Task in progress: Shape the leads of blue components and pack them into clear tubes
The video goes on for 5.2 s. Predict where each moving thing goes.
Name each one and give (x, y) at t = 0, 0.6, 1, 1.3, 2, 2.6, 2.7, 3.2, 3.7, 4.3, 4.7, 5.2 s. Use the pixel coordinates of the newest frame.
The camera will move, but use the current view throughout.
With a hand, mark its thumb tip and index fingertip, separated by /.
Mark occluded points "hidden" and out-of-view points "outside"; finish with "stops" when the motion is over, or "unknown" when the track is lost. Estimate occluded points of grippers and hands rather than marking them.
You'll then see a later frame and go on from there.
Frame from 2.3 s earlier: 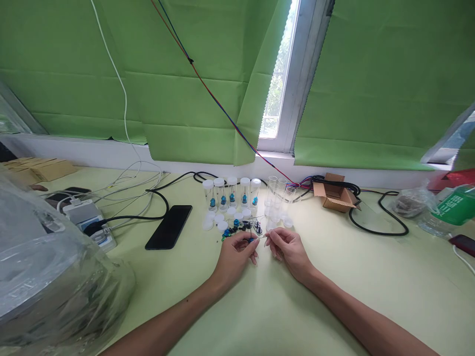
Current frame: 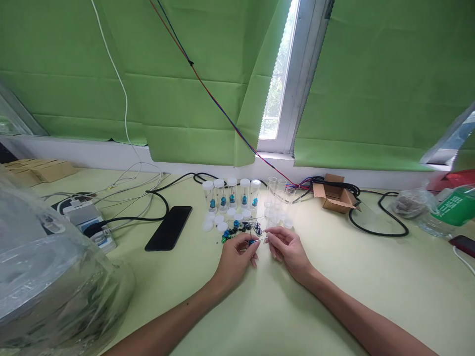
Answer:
right hand: (269, 234)/(266, 233) (269, 232)/(269, 240) (268, 232)/(270, 243) (268, 232)/(271, 244) (268, 232)/(269, 244) (268, 233)/(268, 243) (267, 233)/(267, 242) (268, 233)/(265, 239) (268, 237)/(263, 234) (269, 234)/(267, 243) stops

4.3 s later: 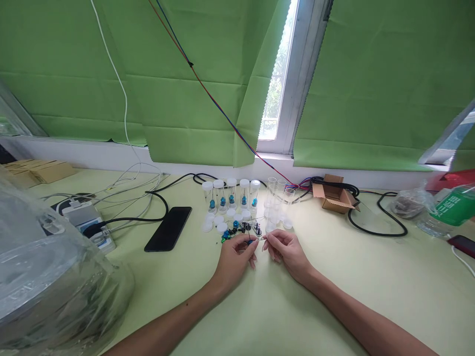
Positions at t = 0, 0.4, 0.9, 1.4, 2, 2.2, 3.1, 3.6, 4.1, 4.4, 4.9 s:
right hand: (268, 234)/(266, 244) (268, 233)/(266, 243) (269, 232)/(268, 245) (268, 231)/(269, 245) (268, 231)/(268, 246) (268, 232)/(268, 247) (268, 235)/(265, 233) (268, 235)/(266, 236) (268, 233)/(269, 241) (268, 234)/(271, 244) (267, 234)/(271, 246)

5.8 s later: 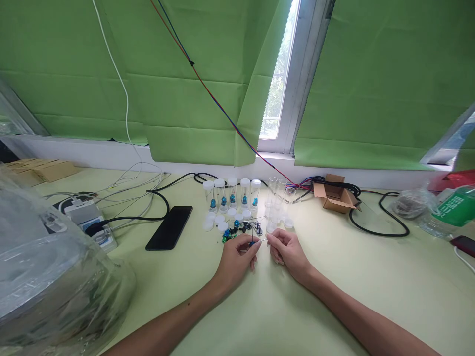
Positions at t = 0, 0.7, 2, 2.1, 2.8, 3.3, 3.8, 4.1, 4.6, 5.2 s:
right hand: (268, 233)/(272, 246) (268, 234)/(267, 237) (269, 234)/(267, 242) (269, 234)/(268, 243) (270, 232)/(268, 244) (269, 232)/(269, 244) (270, 232)/(268, 235) (269, 236)/(265, 231) (269, 234)/(266, 237) (268, 234)/(268, 243)

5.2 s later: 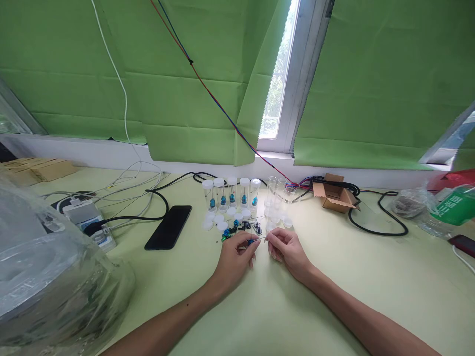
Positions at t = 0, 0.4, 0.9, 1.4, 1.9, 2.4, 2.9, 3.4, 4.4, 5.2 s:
left hand: (260, 241)/(262, 243) (260, 242)/(262, 240) (260, 243)/(264, 244) (259, 237)/(259, 240) (259, 239)/(260, 242) (260, 242)/(263, 243) (262, 245)/(267, 246) (262, 246)/(266, 241) (260, 240)/(264, 248) (260, 241)/(261, 258)
right hand: (267, 233)/(268, 243) (267, 233)/(270, 246) (267, 234)/(274, 249) (266, 237)/(262, 233) (267, 236)/(264, 237) (268, 234)/(268, 244) stops

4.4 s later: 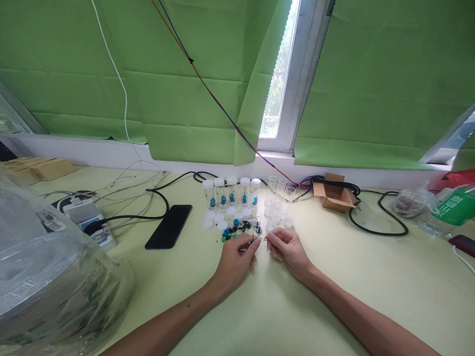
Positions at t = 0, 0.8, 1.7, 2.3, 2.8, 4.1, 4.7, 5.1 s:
left hand: (261, 240)/(264, 247) (260, 240)/(261, 258) (259, 240)/(260, 258) (261, 242)/(260, 260) (264, 246)/(268, 249) (261, 240)/(261, 247) stops
right hand: (268, 234)/(268, 242) (268, 233)/(268, 244) (267, 234)/(268, 244) (268, 233)/(272, 248) (268, 232)/(274, 251) (268, 236)/(264, 233) (268, 236)/(266, 237) (267, 236)/(268, 243)

